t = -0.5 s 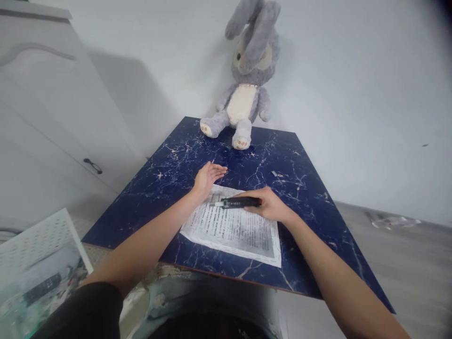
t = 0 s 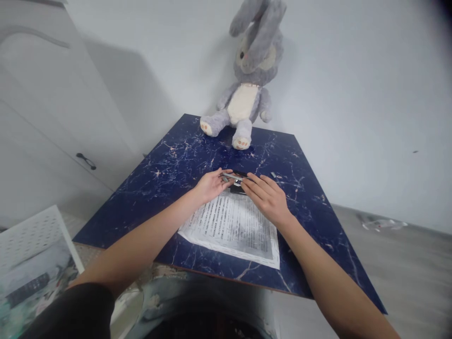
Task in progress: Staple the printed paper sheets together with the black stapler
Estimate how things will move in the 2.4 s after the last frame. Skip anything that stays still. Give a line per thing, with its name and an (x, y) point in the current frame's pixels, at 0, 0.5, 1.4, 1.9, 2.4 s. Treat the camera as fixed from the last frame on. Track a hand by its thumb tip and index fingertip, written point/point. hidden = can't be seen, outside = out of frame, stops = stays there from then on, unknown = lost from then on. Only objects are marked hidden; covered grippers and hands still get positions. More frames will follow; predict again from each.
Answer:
black stapler: (239, 183) (242, 202) (251, 191) stops
strip of metal staples: (230, 176) (214, 158) (226, 177) (233, 188) (233, 188)
left hand: (222, 169)/(230, 170) (220, 159)/(217, 156) (237, 180)/(237, 174) (239, 191)/(241, 191) (238, 193)/(241, 192)
right hand: (253, 190)/(239, 185) (246, 207)/(244, 202) (253, 197)/(253, 192) stops

